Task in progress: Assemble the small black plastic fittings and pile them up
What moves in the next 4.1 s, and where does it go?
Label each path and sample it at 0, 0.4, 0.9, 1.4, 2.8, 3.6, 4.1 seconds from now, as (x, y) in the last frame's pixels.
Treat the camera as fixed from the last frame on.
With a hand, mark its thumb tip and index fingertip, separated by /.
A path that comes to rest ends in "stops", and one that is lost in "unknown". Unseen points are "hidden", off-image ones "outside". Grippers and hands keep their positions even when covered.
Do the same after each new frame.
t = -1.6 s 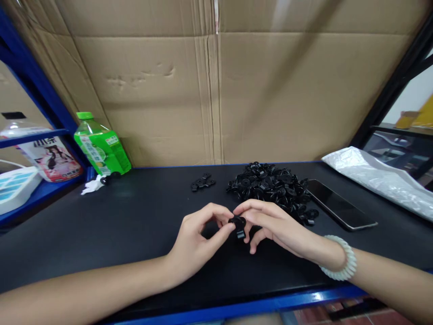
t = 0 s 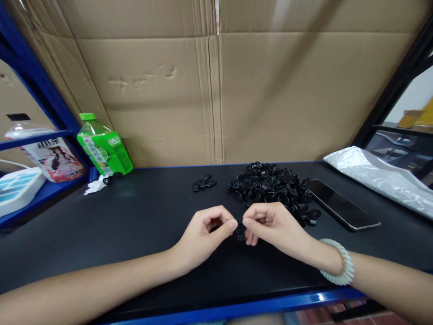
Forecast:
small black plastic fitting: (240, 229) (212, 187) hidden hidden hidden hidden hidden
small black plastic fitting: hidden hidden (266, 186) (242, 203) (237, 232) (205, 191) (205, 191)
left hand: (238, 222)/(234, 233) (213, 185)/(209, 192) (225, 207)/(227, 205) (238, 215)/(241, 225) (237, 224)/(235, 239) (203, 182)/(205, 176) (219, 205)/(226, 204)
right hand: (239, 224)/(243, 230) (248, 207)/(246, 218) (263, 188)/(264, 185) (254, 219)/(241, 217) (238, 225)/(244, 234) (259, 195)/(257, 205) (271, 176)/(274, 181)

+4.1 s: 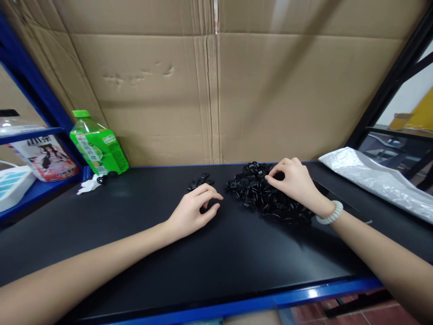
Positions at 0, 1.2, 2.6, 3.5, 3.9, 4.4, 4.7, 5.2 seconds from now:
small black plastic fitting: (269, 173) (232, 218) (206, 187) hidden hidden hidden hidden hidden
small black plastic fitting: hidden hidden hidden hidden (280, 169) (237, 226) (237, 229) (232, 230)
left hand: (216, 205)/(224, 203) (232, 211)/(233, 208) (207, 187)/(208, 187) (215, 204)/(222, 207) (218, 203)/(222, 204) (235, 237)/(234, 222) (236, 224)/(231, 230) (231, 222)/(226, 232)
right hand: (268, 176)/(271, 180) (236, 223)/(241, 227) (236, 221)/(241, 230) (286, 171)/(284, 173) (280, 169)/(281, 171) (239, 225)/(237, 218) (236, 227)/(237, 218) (232, 224)/(233, 230)

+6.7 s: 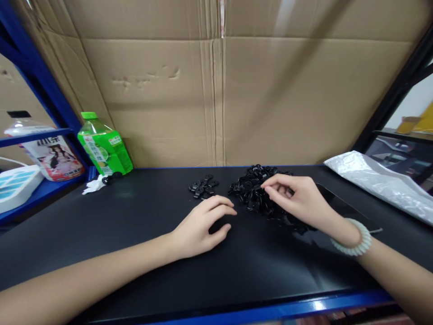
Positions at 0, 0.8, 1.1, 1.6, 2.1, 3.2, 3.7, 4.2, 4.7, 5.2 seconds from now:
small black plastic fitting: hidden hidden (263, 192) (242, 232) (241, 235) hidden hidden hidden hidden hidden
small black plastic fitting: hidden hidden hidden hidden hidden hidden (252, 216) (245, 231) (241, 232) (241, 234)
left hand: (226, 222)/(236, 215) (228, 230)/(238, 228) (230, 227)/(240, 221) (246, 233)/(241, 237) (243, 231)/(237, 241) (221, 211)/(229, 202) (224, 220)/(235, 213) (241, 250)/(240, 230) (240, 229)/(234, 236) (240, 228)/(235, 238)
right hand: (266, 192)/(263, 195) (265, 193)/(261, 197) (268, 189)/(266, 190) (244, 223)/(242, 226) (241, 230)/(243, 232) (263, 208)/(253, 209) (259, 218)/(250, 218) (243, 223)/(241, 222) (241, 217)/(239, 223) (239, 222)/(249, 239)

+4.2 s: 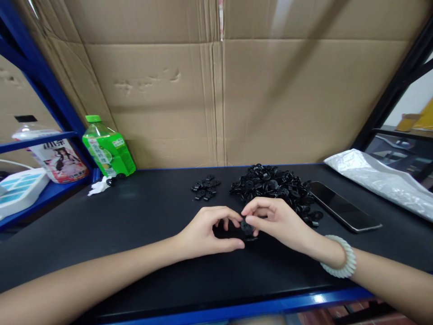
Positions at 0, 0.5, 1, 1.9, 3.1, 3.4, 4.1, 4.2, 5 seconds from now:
left hand: (244, 246)/(243, 227) (242, 225)/(237, 232) (242, 225)/(238, 235) (200, 184)/(200, 182) (243, 223)/(241, 224) (243, 226)/(241, 227) (246, 228)/(235, 231) (246, 227)/(236, 231) (243, 225)/(235, 230)
right hand: (245, 220)/(243, 219) (244, 214)/(241, 220) (241, 219)/(251, 235) (273, 179)/(268, 179) (250, 226)/(248, 224) (250, 229)/(250, 228) (243, 226)/(249, 233) stops

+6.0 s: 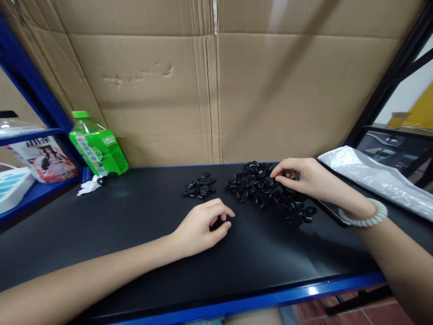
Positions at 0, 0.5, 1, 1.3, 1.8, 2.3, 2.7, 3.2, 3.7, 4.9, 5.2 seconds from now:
small black plastic fitting: hidden (275, 184) (237, 215) (237, 227) (239, 233) (234, 222) (204, 183) hidden hidden hidden hidden
small black plastic fitting: hidden hidden hidden hidden hidden hidden hidden (264, 202) (258, 197) (238, 226) (238, 226)
left hand: (227, 221)/(234, 219) (225, 221)/(232, 220) (240, 231)/(240, 226) (237, 224)/(231, 232) (237, 228)/(229, 238) (231, 215)/(230, 217) (197, 180)/(197, 175) (223, 216)/(232, 212) (232, 216)/(236, 205) (236, 221)/(233, 230) (237, 223)/(232, 230)
right hand: (275, 180)/(272, 181) (276, 183)/(274, 184) (240, 232)/(245, 223) (236, 241)/(245, 236) (237, 233)/(243, 232) (238, 221)/(238, 229) (239, 243)/(235, 252) (267, 200)/(262, 201) (257, 196)/(258, 197) (238, 219)/(240, 233) (237, 219)/(239, 233)

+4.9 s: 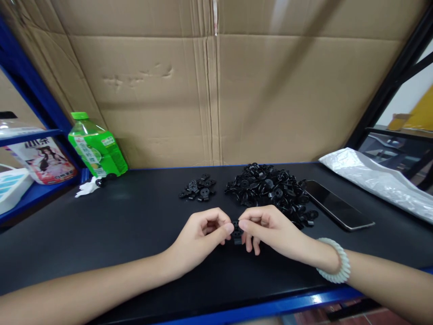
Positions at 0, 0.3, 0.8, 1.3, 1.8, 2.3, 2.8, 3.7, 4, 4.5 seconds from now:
small black plastic fitting: (237, 231) (237, 232) (237, 232) (237, 234) (214, 202) (176, 194) stops
small black plastic fitting: hidden hidden hidden hidden hidden hidden (284, 197) (239, 230) (237, 232) (237, 234)
left hand: (236, 226)/(233, 234) (237, 227)/(231, 235) (236, 228)/(231, 235) (236, 227)/(231, 236) (215, 198)/(214, 200) (218, 211)/(226, 207) (222, 220)/(233, 219) (239, 238)/(234, 235) (238, 229)/(231, 238) (237, 227)/(231, 235)
right hand: (237, 224)/(240, 238) (236, 224)/(239, 238) (237, 226)/(242, 239) (236, 227)/(241, 238) (238, 230)/(233, 242) (266, 200)/(265, 205) (281, 203)/(284, 206) (234, 224)/(241, 225) (236, 213)/(240, 226) (234, 223)/(243, 232)

